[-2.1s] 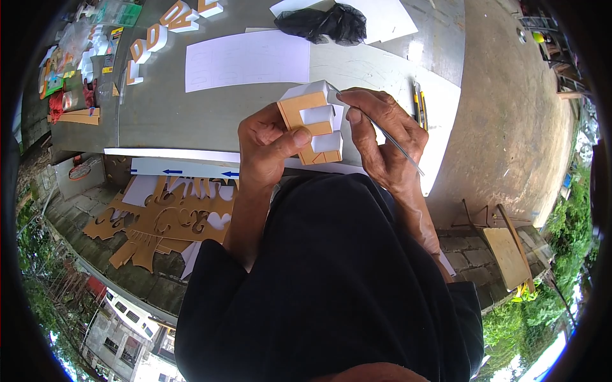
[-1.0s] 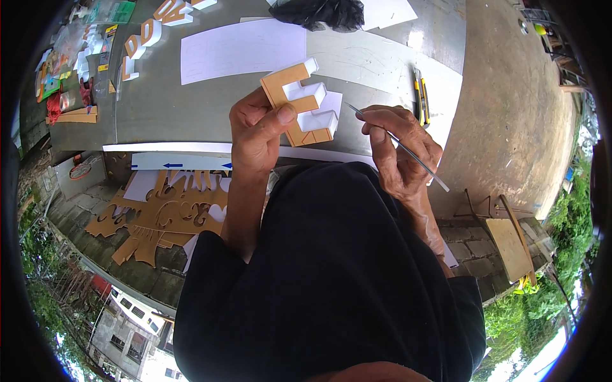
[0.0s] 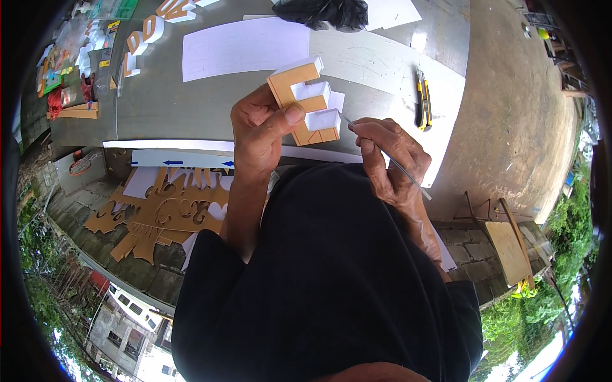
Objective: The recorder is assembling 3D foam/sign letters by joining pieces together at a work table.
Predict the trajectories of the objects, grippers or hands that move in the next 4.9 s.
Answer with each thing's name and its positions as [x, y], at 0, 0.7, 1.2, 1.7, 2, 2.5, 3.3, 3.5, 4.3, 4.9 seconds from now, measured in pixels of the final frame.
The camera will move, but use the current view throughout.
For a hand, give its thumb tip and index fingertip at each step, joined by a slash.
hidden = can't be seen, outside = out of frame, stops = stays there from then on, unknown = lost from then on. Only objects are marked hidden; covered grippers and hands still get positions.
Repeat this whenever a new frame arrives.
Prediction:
brown-faced 3D letter E with white sides: [304, 102] [307, 102] [302, 101] [292, 91] [289, 90] [270, 81] [258, 75] [279, 73] [409, 24] [414, 37]
thin metal tool: [386, 154] [386, 154] [392, 132] [356, 79] [340, 59] [334, 47] [299, 33] stops
flat white foam letter E: hidden hidden hidden hidden hidden hidden hidden hidden [329, 76] [351, 70]
left hand: [292, 111]/[300, 83] [293, 108]/[302, 84] [288, 107]/[299, 84] [293, 93]/[290, 83] [295, 95]/[288, 85] [294, 94]/[271, 78] [263, 77]/[268, 76] [284, 77]/[283, 76] [324, 73]/[324, 70] [349, 71]/[342, 54]
right hand: [365, 140]/[362, 130] [362, 138]/[361, 130] [370, 125]/[368, 125] [354, 96]/[359, 92] [342, 73]/[348, 71] [336, 61]/[340, 63] [280, 79]/[283, 53] [289, 102]/[295, 69] [409, 39]/[414, 27] [414, 110]/[433, 102]

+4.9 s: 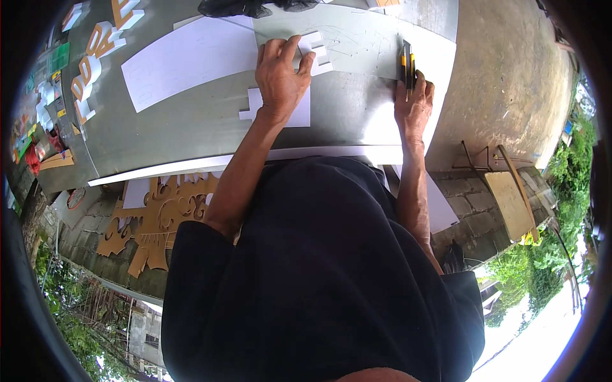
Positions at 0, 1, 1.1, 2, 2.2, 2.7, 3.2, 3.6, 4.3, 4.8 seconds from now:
yellow and black utility knife: [409, 69] [356, 77] [355, 75] [349, 73] stops
left hand: [311, 55]/[299, 38] [323, 49]/[318, 36] [330, 61]/[319, 47] [324, 60]/[328, 51] stops
right hand: [397, 84]/[418, 72] [353, 94]/[364, 82] [353, 92]/[364, 79] [348, 84]/[357, 76] stops

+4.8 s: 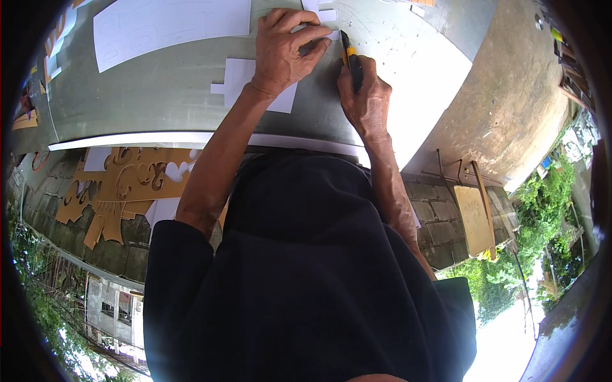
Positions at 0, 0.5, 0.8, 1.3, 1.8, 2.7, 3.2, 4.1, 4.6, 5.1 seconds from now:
yellow and black utility knife: [352, 57] [353, 57] [352, 56] [352, 57] [351, 55] [351, 62] [354, 68] [354, 39] stops
right hand: [346, 70]/[355, 63] [346, 70]/[355, 62] [346, 69]/[355, 63] [347, 69]/[355, 62] [347, 69]/[356, 68] [346, 78]/[355, 76] [349, 82]/[357, 79] [350, 53]/[360, 50] stops

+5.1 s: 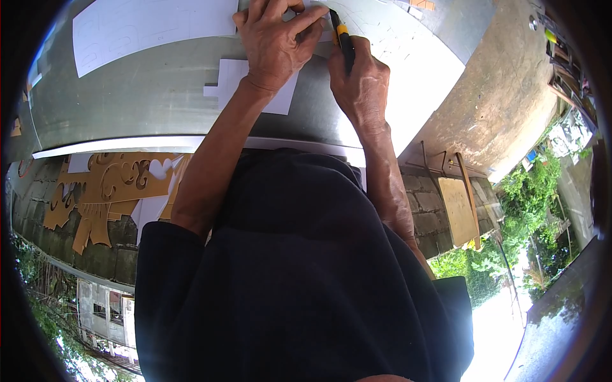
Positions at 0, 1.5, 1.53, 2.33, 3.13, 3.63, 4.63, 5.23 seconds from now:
right hand: [338, 54]/[349, 50] [337, 50]/[346, 57] [337, 50]/[346, 57] [339, 52]/[345, 58] [338, 51]/[343, 60] [336, 57]/[341, 62] [336, 59]/[341, 62] [342, 56]/[348, 62]

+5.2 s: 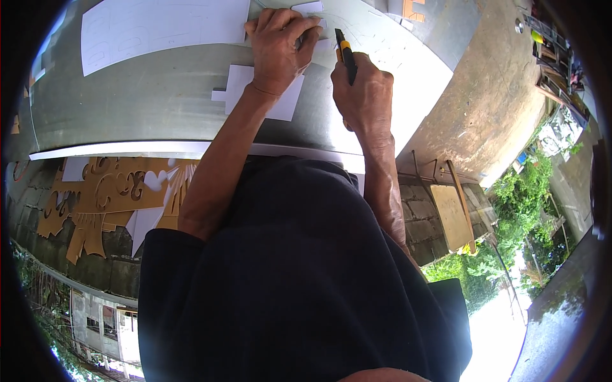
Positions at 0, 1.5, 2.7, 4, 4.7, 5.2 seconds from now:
yellow and black utility knife: [346, 53] [339, 43] [342, 29] [335, 28] stops
left hand: [318, 30]/[320, 23] [318, 31]/[321, 21] [315, 20]/[317, 6] [313, 15]/[314, 3] stops
right hand: [341, 66]/[346, 71] [336, 55]/[344, 60] [336, 41]/[345, 45] stops

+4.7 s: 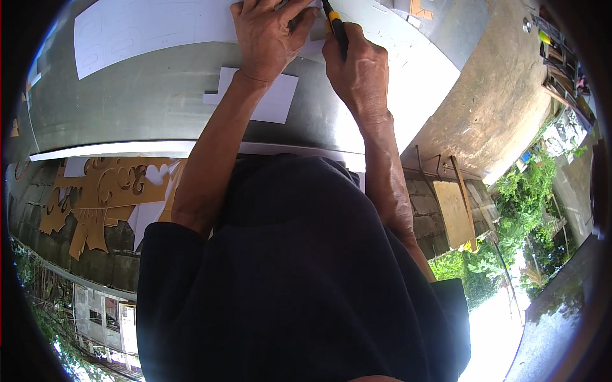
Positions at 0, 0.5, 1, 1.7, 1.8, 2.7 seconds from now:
yellow and black utility knife: [336, 24] [337, 23] [337, 22] [338, 27] [338, 27] [340, 39]
right hand: [332, 39]/[342, 41] [334, 38]/[343, 41] [333, 37]/[343, 42] [335, 41]/[343, 46] [336, 42]/[343, 46] [338, 48]/[345, 54]

